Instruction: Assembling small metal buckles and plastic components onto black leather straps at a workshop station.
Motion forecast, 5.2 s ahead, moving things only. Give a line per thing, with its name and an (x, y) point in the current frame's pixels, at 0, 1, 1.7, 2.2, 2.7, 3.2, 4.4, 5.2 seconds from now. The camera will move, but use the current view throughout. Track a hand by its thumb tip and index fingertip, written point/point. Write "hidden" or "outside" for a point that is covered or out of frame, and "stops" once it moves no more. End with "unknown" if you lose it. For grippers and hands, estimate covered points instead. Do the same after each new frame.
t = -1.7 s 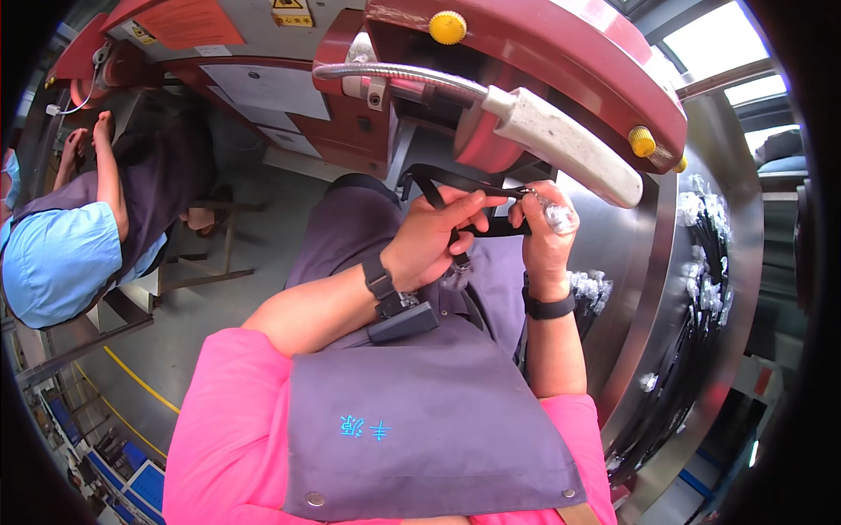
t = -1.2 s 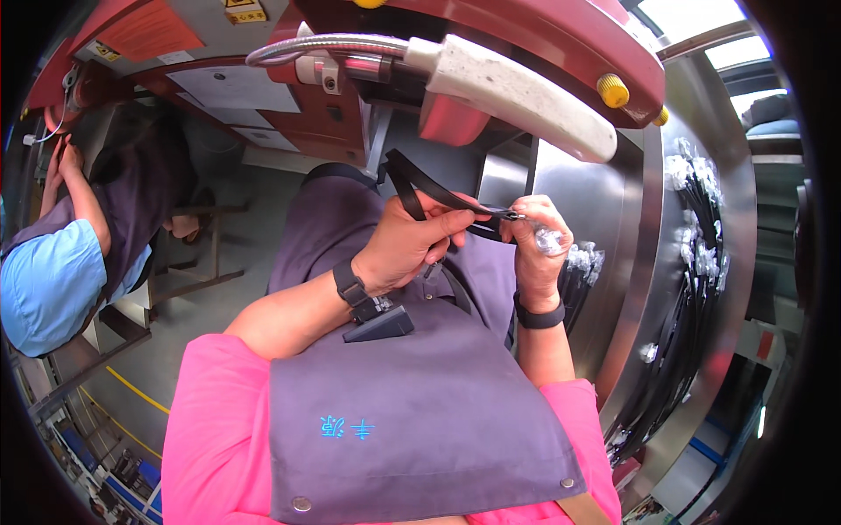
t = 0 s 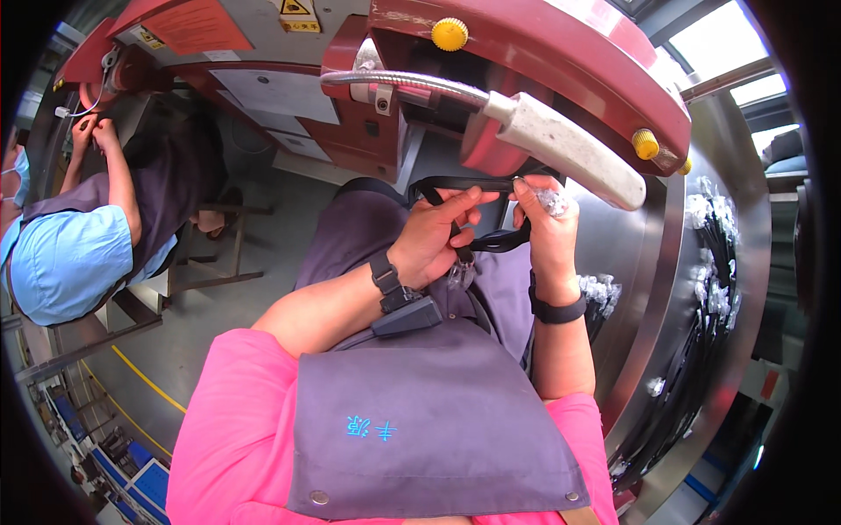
bunch of black leather straps with plastic-wrapped metal clasps: (484, 230) (492, 232) (470, 232) (484, 230) (484, 235) (485, 237) (486, 236) (502, 241)
left hand: (473, 191)/(481, 197) (483, 192)/(489, 199) (475, 210)/(480, 220) (471, 201)/(483, 199) (469, 185)/(484, 195) (472, 184)/(487, 191) (473, 187)/(486, 197) (485, 205)/(503, 214)
right hand: (520, 183)/(519, 181) (532, 186)/(531, 181) (505, 242)/(503, 225) (515, 213)/(521, 207) (516, 181)/(517, 178) (515, 176)/(515, 173) (518, 182)/(520, 175) (545, 223)/(546, 212)

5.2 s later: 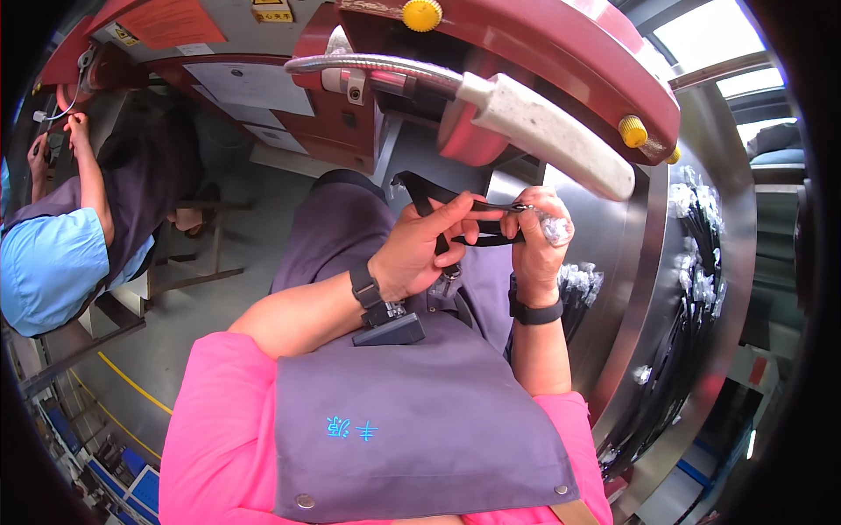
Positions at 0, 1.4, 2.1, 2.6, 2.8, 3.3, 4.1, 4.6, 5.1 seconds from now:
bunch of black leather straps with plastic-wrapped metal clasps: (481, 231) (439, 227) (464, 247) (469, 242) (472, 241) (473, 239) (479, 234) (470, 230) (467, 232)
left hand: (463, 194)/(482, 204) (415, 166)/(431, 170) (430, 198)/(441, 182) (436, 185)/(453, 184) (438, 183)/(455, 185) (439, 181)/(456, 184) (450, 178)/(467, 181) (438, 179)/(455, 182) (436, 175)/(452, 176)
right hand: (525, 212)/(526, 201) (438, 236)/(448, 229) (483, 211)/(485, 202) (490, 190)/(493, 185) (493, 180)/(496, 178) (492, 171)/(497, 169) (506, 173)/(507, 168) (494, 179)/(496, 172) (491, 172)/(494, 164)

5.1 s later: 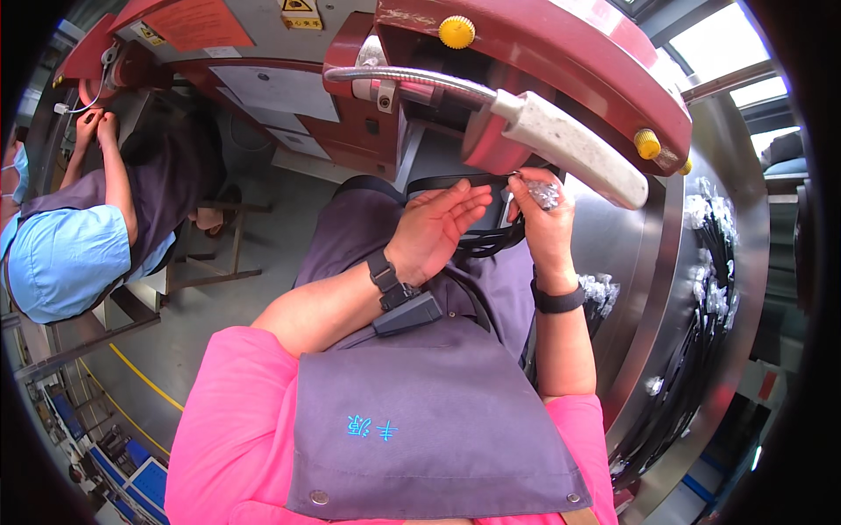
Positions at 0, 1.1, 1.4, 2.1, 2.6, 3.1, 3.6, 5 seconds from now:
bunch of black leather straps with plastic-wrapped metal clasps: (489, 240) (495, 251) (497, 249) (506, 247) (494, 250) (484, 243) (492, 250) (498, 240)
left hand: (460, 184)/(476, 185) (458, 185)/(473, 186) (463, 185)/(478, 185) (484, 228)/(497, 218) (472, 222)/(482, 233) (466, 218)/(475, 208) (473, 203)/(486, 198) (482, 195)/(497, 196)
right hand: (514, 181)/(516, 173) (510, 176)/(515, 176) (516, 175)/(519, 172) (533, 244)/(543, 232) (509, 248)/(512, 232) (502, 230)/(509, 214) (511, 205)/(516, 199) (524, 194)/(528, 184)

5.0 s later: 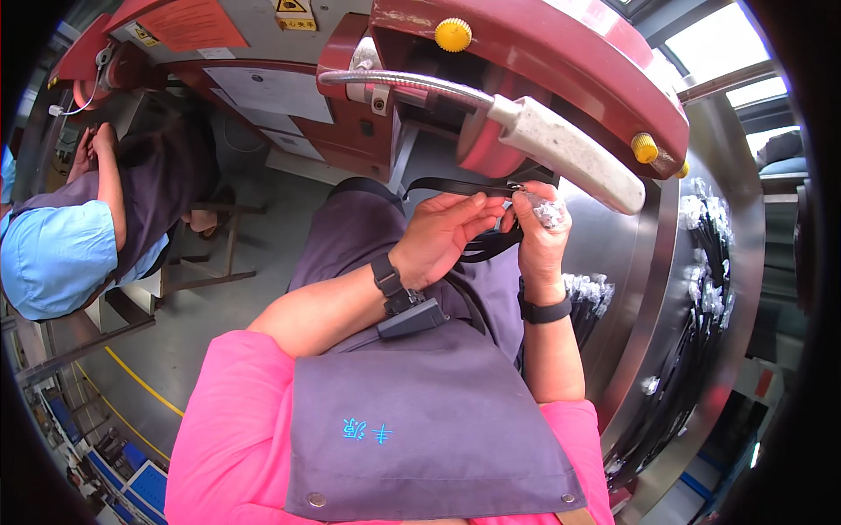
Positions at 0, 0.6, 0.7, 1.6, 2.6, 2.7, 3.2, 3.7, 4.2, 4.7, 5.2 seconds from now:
bunch of black leather straps with plastic-wrapped metal clasps: (491, 241) (487, 241) (487, 240) (493, 246) (488, 245) (491, 245) (541, 265) (564, 286) (515, 282) (441, 236) (435, 223)
left hand: (475, 196)/(490, 197) (469, 188)/(484, 189) (470, 187)/(485, 188) (477, 223)/(490, 214) (468, 185)/(483, 187) (474, 187)/(489, 187) (486, 347)/(528, 308) (497, 296)/(506, 284) (318, 264)/(319, 252) (424, 270)/(413, 283) (453, 227)/(460, 217)
right hand: (518, 195)/(521, 185) (510, 183)/(513, 176) (511, 182)/(514, 175) (519, 227)/(525, 216) (515, 177)/(516, 172) (521, 179)/(522, 173) (564, 268)/(577, 254) (667, 315)/(678, 309) (654, 281)/(652, 280) (561, 240)/(560, 237) (473, 249)/(472, 240)

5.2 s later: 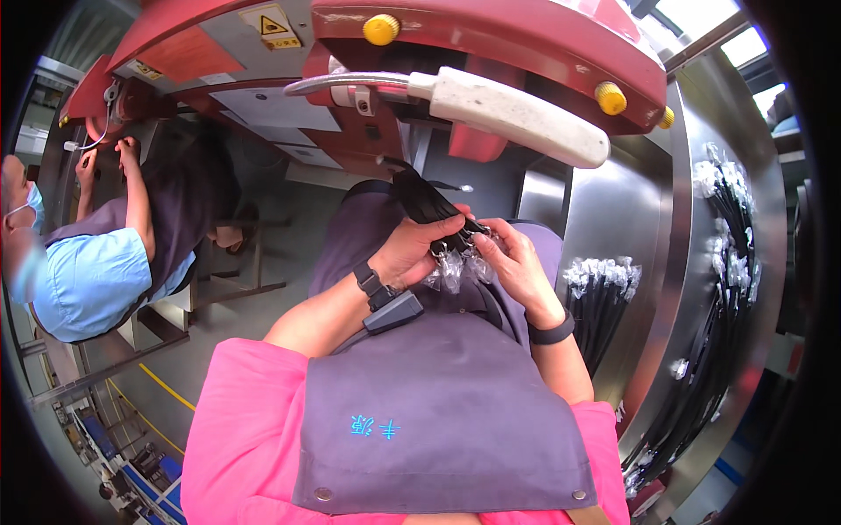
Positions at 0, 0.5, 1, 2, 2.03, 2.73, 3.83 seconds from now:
bunch of black leather straps with plastic-wrapped metal clasps: (440, 217) (443, 204) (447, 195) (449, 188) stops
left hand: (457, 218)/(464, 209) (469, 207)/(470, 193) (471, 189)/(480, 182) (473, 177)/(489, 177) (472, 178)/(489, 177) (480, 187)/(487, 179) (468, 177)/(478, 175)
right hand: (479, 239)/(479, 230) (498, 220)/(500, 207) (507, 187)/(506, 179) (504, 161)/(504, 156) (504, 161)/(503, 156) (517, 185)/(517, 172) (508, 171)/(508, 160)

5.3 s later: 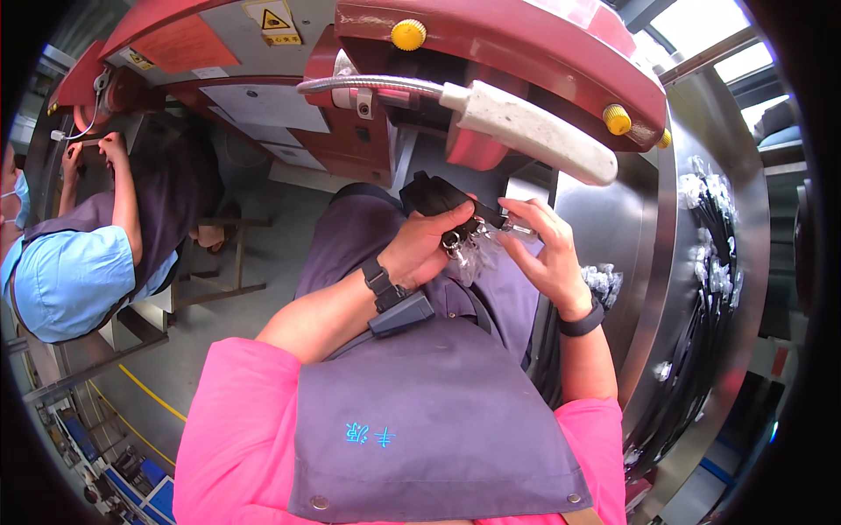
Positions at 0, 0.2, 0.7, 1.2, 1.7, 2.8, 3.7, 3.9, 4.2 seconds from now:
bunch of black leather straps with plastic-wrapped metal clasps: (447, 203) (446, 202) (436, 192) (436, 189) (435, 188) (440, 186) (440, 186) (441, 186) (447, 188)
left hand: (465, 205)/(470, 198) (468, 207)/(473, 198) (460, 188)/(474, 184) (458, 184)/(472, 183) (460, 184)/(473, 180) (462, 181)/(481, 180) (455, 184)/(468, 182) (461, 182)/(473, 181) (470, 190)/(484, 186)
right hand: (509, 234)/(507, 215) (505, 224)/(510, 210) (507, 183)/(507, 176) (501, 170)/(500, 166) (505, 171)/(505, 165) (509, 175)/(510, 168) (499, 169)/(503, 164) (507, 170)/(507, 164) (517, 191)/(519, 181)

